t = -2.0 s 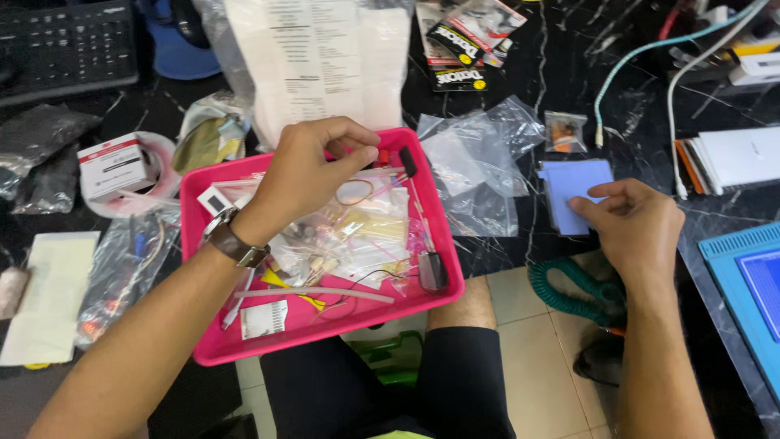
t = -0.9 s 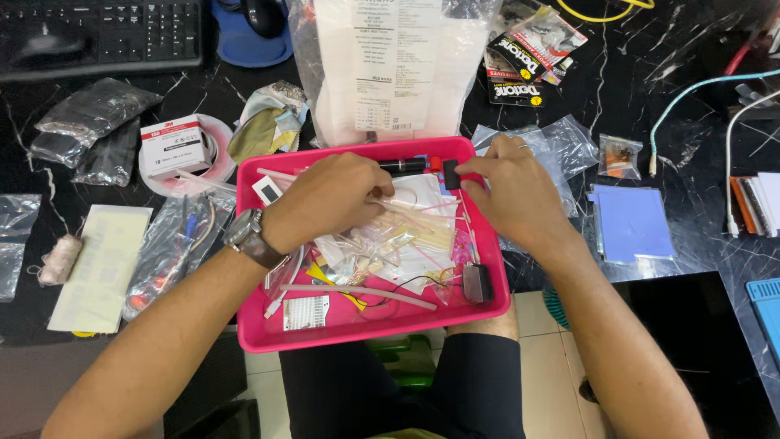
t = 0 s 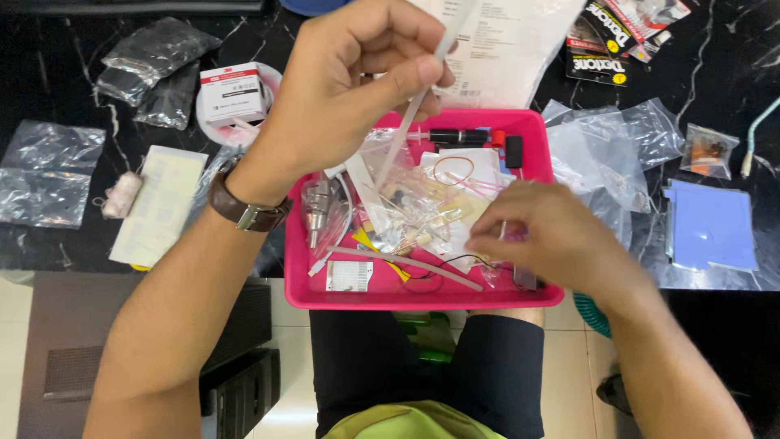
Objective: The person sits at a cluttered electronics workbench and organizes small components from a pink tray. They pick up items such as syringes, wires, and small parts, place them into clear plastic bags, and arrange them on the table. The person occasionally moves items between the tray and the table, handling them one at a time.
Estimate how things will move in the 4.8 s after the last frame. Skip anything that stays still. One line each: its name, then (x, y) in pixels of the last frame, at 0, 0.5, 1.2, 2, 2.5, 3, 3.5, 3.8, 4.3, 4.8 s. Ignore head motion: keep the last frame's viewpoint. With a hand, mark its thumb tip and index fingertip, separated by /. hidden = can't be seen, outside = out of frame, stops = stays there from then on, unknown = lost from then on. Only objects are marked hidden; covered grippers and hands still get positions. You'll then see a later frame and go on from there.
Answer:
translucent glue stick: (424, 85) (370, 75) (440, 124) (406, 110) (356, 121) (355, 126) (353, 127) (345, 130) (353, 129) (385, 91)
curved translucent glue stick: (408, 260) (454, 216) (452, 141) (413, 124) (361, 119) (362, 127) (358, 128) (350, 131) (357, 130) (390, 91)
red rubber band: (422, 278) (422, 278) (422, 278) (422, 278) (422, 278) (422, 278) (422, 278) (422, 278) (433, 252) (473, 159)
left hand: (440, 69)/(436, 48) (366, 66)/(375, 49) (443, 112)/(439, 85) (416, 109)/(426, 84) (346, 82)/(350, 53) (351, 96)/(358, 70) (348, 96)/(355, 72) (338, 97)/(343, 71) (352, 105)/(361, 78) (393, 83)/(404, 60)
right hand: (468, 247)/(473, 242) (494, 244)/(499, 239) (460, 172)/(458, 160) (430, 189)/(427, 176) (450, 254)/(448, 246) (434, 266)/(443, 268) (425, 265)/(433, 264) (414, 248)/(421, 245) (448, 258)/(449, 260) (500, 147)/(509, 140)

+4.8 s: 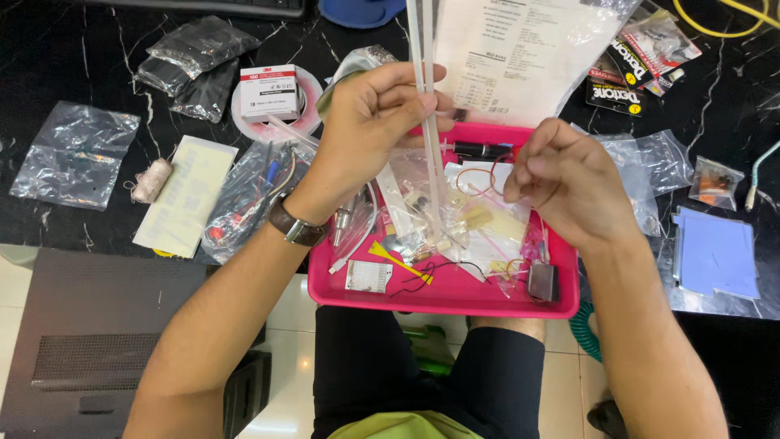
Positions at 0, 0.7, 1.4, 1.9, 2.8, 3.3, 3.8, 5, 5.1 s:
translucent glue stick: (423, 104) (463, 145) (488, 136) (486, 126) (475, 116) (478, 152) (470, 156) (466, 143) (472, 151)
curved translucent glue stick: (433, 104) (471, 146) (491, 140) (489, 132) (482, 121) (482, 156) (474, 160) (470, 148) (475, 156)
red rubber band: (502, 174) (523, 105) (586, 72) (494, 144) (514, 110) (556, 114) (540, 124) (551, 93) (542, 140)
left hand: (432, 97)/(444, 76) (479, 139)/(497, 118) (493, 143)/(463, 171) (478, 134)/(459, 162) (477, 126)/(492, 139) (495, 146)/(496, 170) (511, 147)/(502, 173) (496, 122)/(522, 117) (516, 142)/(539, 133)
right hand: (526, 165)/(534, 160) (565, 98)/(536, 72) (566, 93)/(590, 49) (485, 157)/(488, 145) (564, 119)/(538, 137) (532, 124)/(542, 125) (515, 135)/(529, 131) (601, 131)/(611, 64) (614, 142)/(598, 68)

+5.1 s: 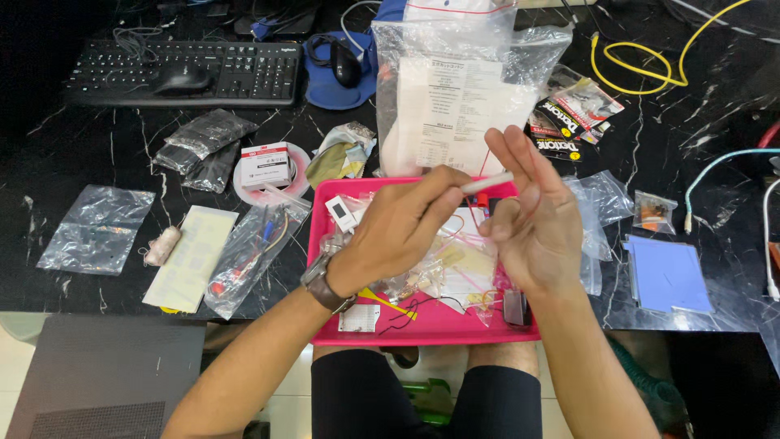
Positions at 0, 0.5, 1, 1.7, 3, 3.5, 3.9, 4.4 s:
translucent glue stick: (427, 201) (424, 201) (413, 196) (418, 211) (413, 210) (390, 196) (390, 200) (338, 171)
curved translucent glue stick: (429, 205) (427, 203) (417, 199) (420, 214) (415, 213) (392, 204) (392, 206) (342, 172)
red rubber band: (479, 189) (460, 177) (469, 203) (478, 219) (458, 208) (463, 207) (461, 200) (339, 109)
left hand: (458, 191)/(477, 184) (438, 160)/(440, 191) (431, 168)/(451, 197) (460, 211)/(460, 211) (451, 215)/(455, 208) (424, 203)/(435, 205) (455, 207)/(434, 203) (342, 119)/(370, 123)
right hand: (533, 186)/(518, 132) (480, 201)/(491, 216) (521, 200)/(487, 199) (558, 194)/(510, 150) (522, 200)/(500, 190) (481, 212)/(476, 197) (468, 210)/(476, 185) (455, 262)/(451, 231)

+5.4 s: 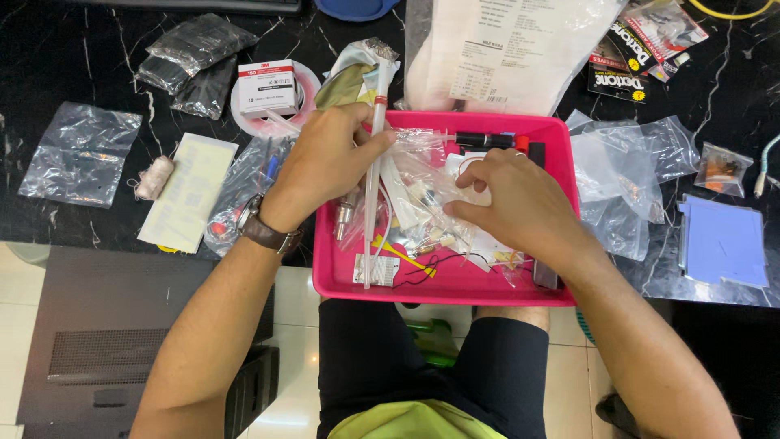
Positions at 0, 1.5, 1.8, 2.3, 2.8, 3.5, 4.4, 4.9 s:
clear zip bag with metal rod and polishing bits: (429, 195) (462, 166) (454, 175) (481, 180) (461, 168) (446, 171) (444, 180) (447, 189)
small clear bag of round discs: hidden (510, 159) (521, 159) (503, 169) (484, 177) (488, 179) (509, 164) (488, 199)
left hand: (383, 138)/(380, 137) (427, 135)/(426, 116) (419, 156)/(420, 135) (429, 160)/(458, 146) (459, 187)/(465, 180) (453, 186)/(458, 182) (440, 181)/(430, 119) (428, 185)/(398, 139)
right hand: (453, 209)/(463, 193) (513, 155)/(515, 147) (531, 152)/(536, 146) (499, 184)/(514, 179) (480, 192)/(488, 196) (463, 201)/(471, 171) (490, 165)/(496, 177) (464, 211)/(462, 212)

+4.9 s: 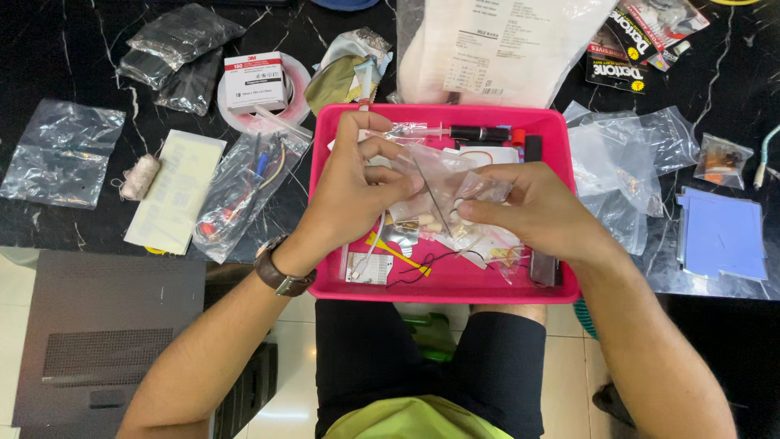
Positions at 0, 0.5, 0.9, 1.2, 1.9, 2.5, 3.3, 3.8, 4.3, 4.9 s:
clear zip bag with metal rod and polishing bits: (433, 193) (465, 175) (472, 178) (475, 170) (476, 160) (422, 162) (209, 143) (265, 176) (261, 195) (261, 195)
small clear bag of round discs: (481, 195) (503, 149) (522, 153) (533, 147) (536, 139) (477, 128) (297, 85) (329, 115) (320, 138) (349, 151)
left hand: (420, 182)/(387, 135) (436, 200)/(431, 154) (434, 201)/(439, 126) (430, 204)/(442, 126) (429, 210)/(439, 145) (401, 204)/(409, 179) (207, 167)/(177, 87) (256, 189)/(250, 155) (301, 164)/(293, 141) (315, 176)/(337, 154)
right hand: (457, 208)/(455, 209) (493, 152)/(495, 143) (510, 157)/(504, 135) (517, 150)/(513, 118) (522, 138)/(535, 138) (461, 124)/(472, 130) (275, 92)/(281, 88) (312, 124)/(319, 118) (323, 138)/(321, 134) (369, 153)/(358, 149)

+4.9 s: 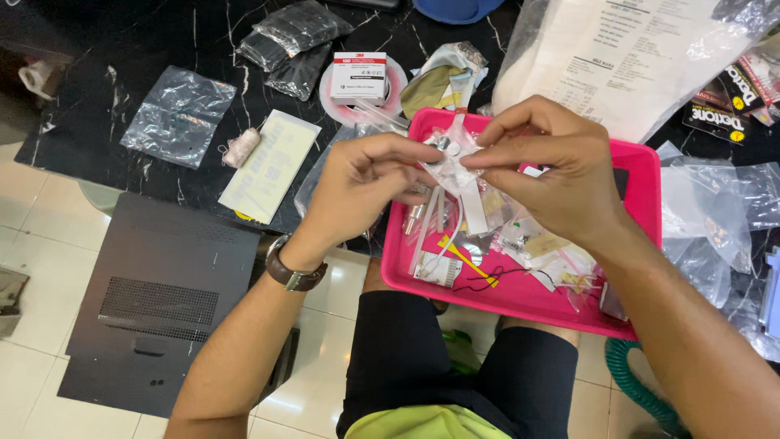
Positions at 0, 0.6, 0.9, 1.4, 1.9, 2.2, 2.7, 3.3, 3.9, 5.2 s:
translucent glue stick: (436, 195) (436, 195) (436, 195) (473, 189) (476, 191) (471, 196) (471, 196) (471, 196) (483, 207) (482, 191)
curved translucent glue stick: (439, 196) (439, 196) (439, 196) (476, 191) (480, 192) (475, 197) (475, 197) (475, 197) (487, 208) (486, 192)
red rubber band: (461, 111) (461, 111) (461, 111) (488, 122) (495, 125) (492, 125) hidden hidden hidden hidden
clear zip bag with metal rod and polishing bits: (360, 183) (366, 177) (339, 189) stops
small clear bag of round discs: (453, 156) (493, 146) hidden hidden hidden hidden hidden hidden hidden hidden
clear bag with metal chuck: (417, 210) (417, 210) (417, 210) (421, 201) (427, 193) (407, 142) (355, 155) (348, 171) (337, 192) (337, 192)
small zip bag with black stick: hidden hidden hidden hidden hidden (439, 194) (437, 201) (437, 201) (437, 191) (346, 166)
small white device with cable: (431, 155) (431, 155) (431, 155) (437, 160) (446, 157) (440, 158) (430, 162) (443, 156) hidden (486, 156)
left hand: (413, 175)/(439, 158) (346, 180)/(342, 161) (418, 185)/(412, 165) (425, 211)/(416, 179) (425, 205)/(413, 181) (427, 157)/(388, 113) (344, 149)/(341, 139) (387, 181)/(382, 170) (450, 224)/(420, 175) (341, 151)/(340, 131)
right hand: (472, 161)/(467, 156) (491, 153)/(486, 142) (452, 195)/(426, 172) (481, 190)/(474, 193) (471, 199)/(466, 196) (456, 182)/(449, 155) (387, 109)/(392, 115) (441, 174)/(450, 143) (446, 184)/(458, 181) (480, 120)/(483, 109)

